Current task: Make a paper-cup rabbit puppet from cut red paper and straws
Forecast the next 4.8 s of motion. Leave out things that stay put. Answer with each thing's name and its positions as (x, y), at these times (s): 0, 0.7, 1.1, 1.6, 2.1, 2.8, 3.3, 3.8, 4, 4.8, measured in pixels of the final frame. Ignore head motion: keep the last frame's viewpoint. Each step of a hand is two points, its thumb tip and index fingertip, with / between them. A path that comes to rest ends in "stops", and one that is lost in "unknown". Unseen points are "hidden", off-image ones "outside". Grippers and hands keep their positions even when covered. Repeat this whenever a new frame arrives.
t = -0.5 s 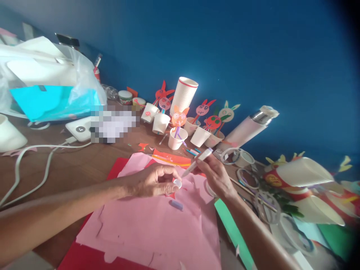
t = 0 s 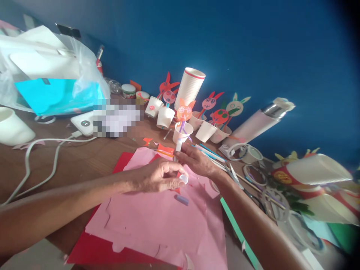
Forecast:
white marker pen: (178, 150) (171, 152) (167, 154) (168, 153) (179, 154) (199, 184) (196, 203) (192, 208) (189, 207) (180, 213)
right hand: (176, 153)/(178, 159) (171, 158)/(173, 165) (171, 171)/(165, 166) (171, 162)/(171, 167) (178, 160)/(177, 165) (197, 186)/(191, 182) (195, 203)/(189, 195) (193, 209)/(184, 199) (191, 210)/(182, 200) (188, 212)/(172, 202)

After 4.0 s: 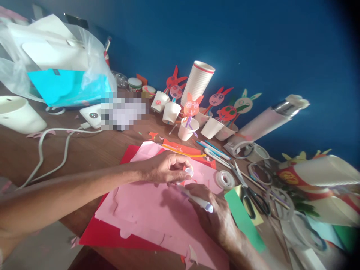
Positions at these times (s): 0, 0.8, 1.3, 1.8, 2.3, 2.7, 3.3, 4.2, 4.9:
white marker pen: (195, 199) (187, 204) (189, 211) (201, 207) (209, 203) (216, 202) (222, 202) (242, 166) (235, 171)
white glue stick: (189, 172) (189, 172) (188, 172) (189, 171) (179, 160) (171, 164) (173, 163) (163, 136) (171, 137)
left hand: (193, 179)/(190, 177) (192, 178)/(191, 178) (191, 179)/(189, 177) (192, 177)/(190, 176) (183, 150)/(184, 152) (183, 149)/(179, 153) (183, 151)/(179, 154) (167, 128)/(162, 129) (166, 132)/(163, 131)
right hand: (196, 203)/(188, 193) (193, 205)/(178, 194) (195, 213)/(182, 202) (200, 209)/(192, 198) (206, 205)/(202, 197) (210, 190)/(220, 201) (219, 184)/(223, 196) (239, 163)/(238, 167) (235, 168)/(234, 171)

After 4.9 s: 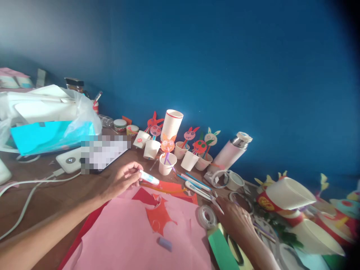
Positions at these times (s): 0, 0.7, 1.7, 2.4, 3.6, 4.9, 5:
white marker pen: (217, 205) (234, 217) (153, 193) (139, 169) (151, 195) (157, 207) (158, 208)
purple pen cap: (165, 244) (165, 244) (165, 244) (165, 244) (185, 200) (173, 202) (172, 204)
left hand: (144, 173)/(141, 172) (147, 183)/(149, 181) (153, 198)/(158, 195) (140, 170)/(141, 170) (154, 197)/(161, 194) unknown
right hand: (216, 203)/(216, 205) (228, 194)/(224, 200) (173, 202)/(160, 223) (193, 207)/(192, 212) (187, 197)/(186, 196) (176, 203)/(174, 200) (175, 207)/(173, 202)

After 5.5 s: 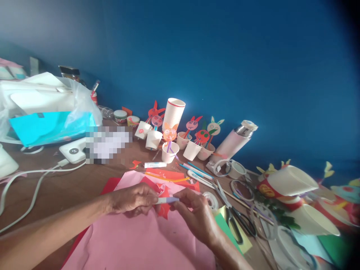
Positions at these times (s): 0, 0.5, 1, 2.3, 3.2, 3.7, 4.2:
white marker pen: (160, 201) (192, 189) (175, 192) (169, 190) (191, 204) (187, 206) (170, 205)
purple pen cap: (172, 200) (211, 175) hidden hidden hidden hidden (162, 192)
spiky red paper cutout: (163, 208) (163, 208) (163, 208) (160, 204) (167, 187) (172, 180) (162, 179)
left hand: (160, 199)/(153, 216) (154, 173)/(156, 182) (158, 181)/(154, 191) (161, 184)/(157, 194) (160, 179)/(160, 194) (165, 187)/(166, 187) (157, 174)/(153, 177)
right hand: (174, 202)/(173, 202) (213, 172)/(209, 173) (172, 198)/(176, 200) (171, 200)/(169, 197) (179, 182)/(185, 188) (177, 183)/(181, 188) (184, 183)/(182, 176)

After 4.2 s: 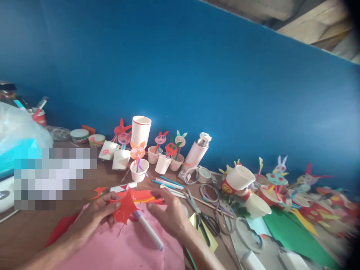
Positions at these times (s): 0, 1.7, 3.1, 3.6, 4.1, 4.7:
spiky red paper cutout: (125, 208) (136, 171) (131, 179) (124, 173) (125, 175) (127, 177)
black-handled scissors: (199, 214) hidden (162, 176) (144, 194) (142, 195) (141, 196)
left hand: (124, 201)/(119, 205) (134, 175)/(129, 182) (142, 184)/(139, 189) (131, 177)/(133, 178) (136, 181)/(136, 183) (135, 183)/(137, 184)

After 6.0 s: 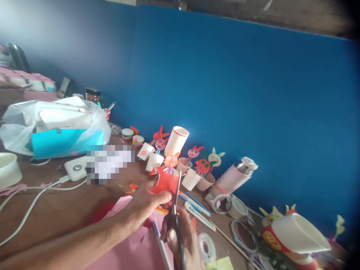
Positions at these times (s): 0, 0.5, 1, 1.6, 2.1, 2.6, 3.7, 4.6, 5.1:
left hand: (171, 192)/(171, 194) (171, 193)/(171, 192) (169, 194)/(171, 193) (169, 197)/(171, 195) (169, 197)/(169, 197) (174, 195)/(174, 197) (167, 200)/(170, 201) (169, 186)/(171, 183) (173, 194)/(174, 199)
right hand: (170, 232)/(168, 213) (170, 234)/(168, 213) (170, 238)/(167, 214) (169, 236)/(167, 214) (167, 245)/(168, 213) (171, 238)/(170, 209) (167, 248)/(165, 213) (162, 242)/(165, 214) (169, 230)/(169, 210)

